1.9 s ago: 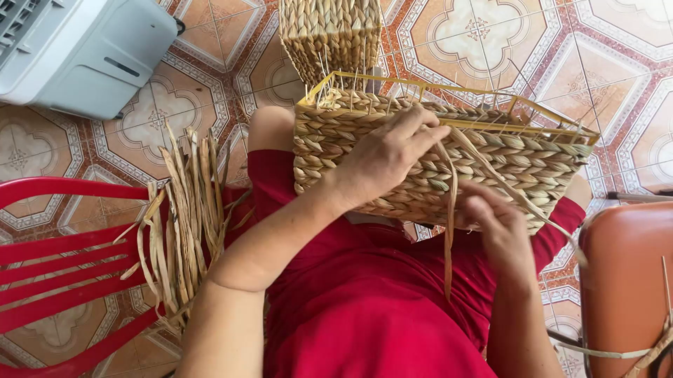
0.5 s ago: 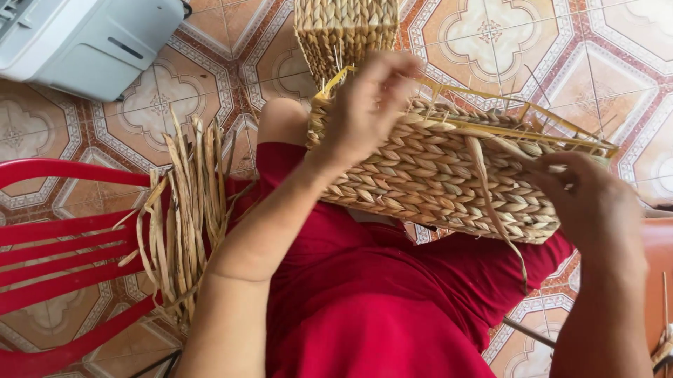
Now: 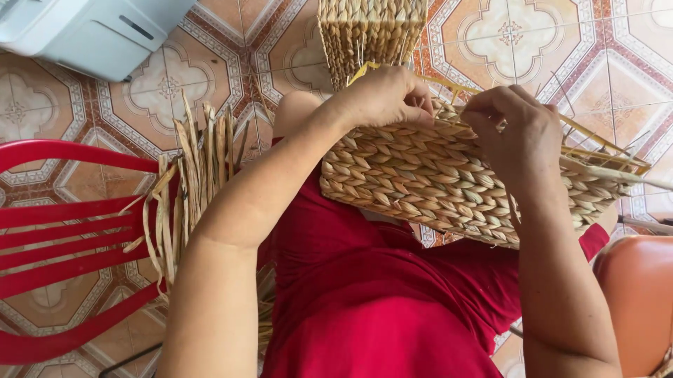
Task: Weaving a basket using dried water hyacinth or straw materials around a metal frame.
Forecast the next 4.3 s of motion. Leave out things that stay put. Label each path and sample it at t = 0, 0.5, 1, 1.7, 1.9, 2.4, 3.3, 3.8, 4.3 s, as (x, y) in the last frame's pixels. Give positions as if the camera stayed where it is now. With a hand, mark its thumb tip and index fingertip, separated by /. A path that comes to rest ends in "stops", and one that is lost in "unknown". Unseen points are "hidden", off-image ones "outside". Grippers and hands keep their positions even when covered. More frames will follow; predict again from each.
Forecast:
woven basket with yellow metal frame: (468, 168) (464, 169) (460, 165) (454, 162) (454, 161) (453, 162) (474, 157) (474, 158) (484, 165)
left hand: (432, 126)/(427, 115) (420, 134)/(417, 116) (389, 129)/(389, 117) (368, 136)/(376, 113) (364, 140)/(371, 131) (370, 163)/(377, 137) (402, 138)/(403, 119) (390, 106)/(388, 93) (340, 83)/(344, 76)
right hand: (465, 116)/(474, 112) (458, 114)/(462, 106) (413, 108)/(417, 100) (385, 107)/(383, 94) (384, 102)/(382, 97) (384, 97)/(391, 93) (472, 104)/(476, 98) (591, 165)/(590, 158) unknown

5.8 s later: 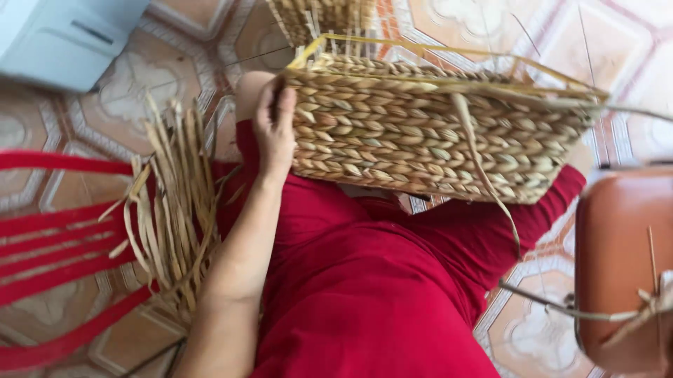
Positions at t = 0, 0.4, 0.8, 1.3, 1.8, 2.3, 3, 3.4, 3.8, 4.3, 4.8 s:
woven basket with yellow metal frame: (436, 126) (423, 121) (398, 114) (386, 118) (377, 120) (373, 125) (377, 124) (376, 128) (386, 125) (397, 114) (398, 125)
black-handled scissors: hidden (639, 284) (473, 101) (444, 90) (450, 93) (395, 89) (395, 67) (362, 81) (382, 77) hidden hidden
left hand: (287, 90)/(289, 75) (277, 91)/(279, 73) (273, 90)/(274, 73) (274, 96)/(275, 79) (275, 90)/(267, 74) (286, 83)/(275, 75) (282, 85)/(273, 72) (283, 84)/(274, 70) (289, 80)/(280, 68) (267, 58)/(271, 46) (295, 73)/(304, 60)

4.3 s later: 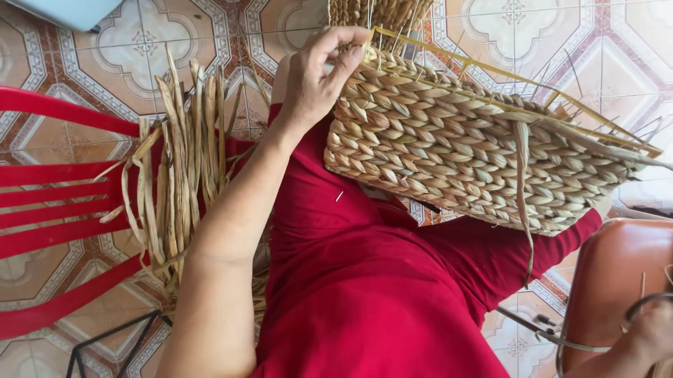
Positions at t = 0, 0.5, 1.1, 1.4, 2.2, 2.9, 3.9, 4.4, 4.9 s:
woven basket with yellow metal frame: (478, 139) (476, 148) (471, 150) (472, 151) (482, 154) (482, 154) (475, 155) (473, 155) (470, 153)
left hand: (356, 48)/(360, 35) (382, 71)/(392, 59) (391, 91)/(379, 88) (392, 89)/(373, 89) (383, 84)/(404, 75) (377, 77)/(394, 75) (360, 79)/(365, 71) (364, 79)/(368, 81) (371, 77)/(372, 67)

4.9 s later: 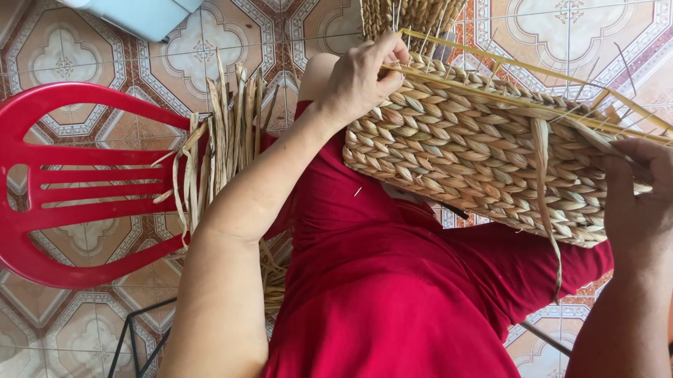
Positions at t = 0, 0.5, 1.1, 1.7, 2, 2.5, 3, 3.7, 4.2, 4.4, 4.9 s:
woven basket with yellow metal frame: (503, 145) (497, 143) (491, 132) (496, 126) (513, 129) (513, 131) (516, 126) (502, 131) (506, 137) (502, 138) (497, 138)
left hand: (397, 66)/(398, 56) (390, 59)/(392, 56) (399, 49)/(394, 54) (378, 53)/(385, 57) (466, 56)/(476, 49) (540, 103)/(538, 98) (547, 99)/(542, 98) (542, 108)/(539, 101) (551, 108)/(566, 92) (566, 150)/(580, 129) (573, 146)/(570, 138)
right hand: (614, 161)/(621, 152) (588, 164)/(597, 158) (450, 70)/(461, 39) (447, 88)/(452, 55) (554, 166)/(565, 162) (594, 175)/(595, 168) (589, 119)/(605, 109) (633, 168)/(653, 163) (606, 209)/(598, 218) (613, 205)/(616, 204) (657, 184)/(654, 172)

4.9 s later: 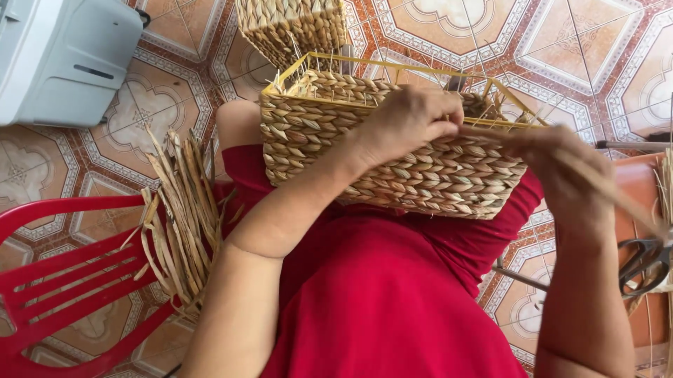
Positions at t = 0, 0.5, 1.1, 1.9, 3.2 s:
left hand: (462, 130)/(457, 124) (465, 117)/(463, 119) (463, 129)/(466, 110) (469, 126)/(463, 118) (486, 143)/(493, 126)
right hand: (527, 151)/(518, 143) (464, 143)/(467, 139) (530, 154)/(549, 150) (485, 125)/(488, 113) (540, 161)/(537, 153)

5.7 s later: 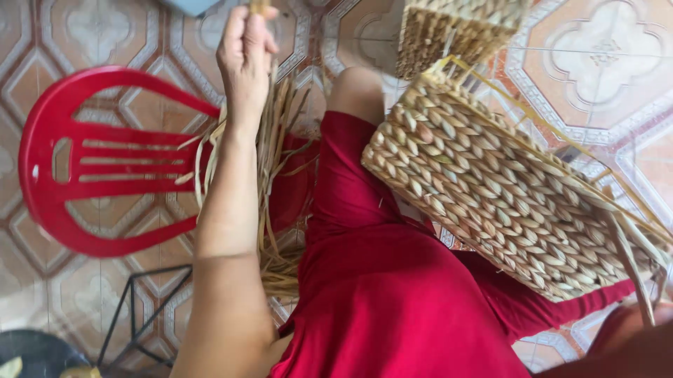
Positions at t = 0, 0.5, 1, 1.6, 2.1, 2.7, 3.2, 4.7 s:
woven basket with yellow metal frame: (510, 189) (510, 189) (512, 178) (508, 178) (507, 178) (504, 182) (502, 181) (497, 177)
long dried water hyacinth strand: (263, 42) (624, 256) outside outside outside outside (658, 311) outside
left hand: (261, 25)/(277, 27) (607, 245)/(626, 228) (636, 212)/(653, 197) (607, 220)/(619, 221) (631, 208)/(639, 200) (637, 214)/(634, 209) (629, 224)/(645, 221) (645, 228)/(644, 222)

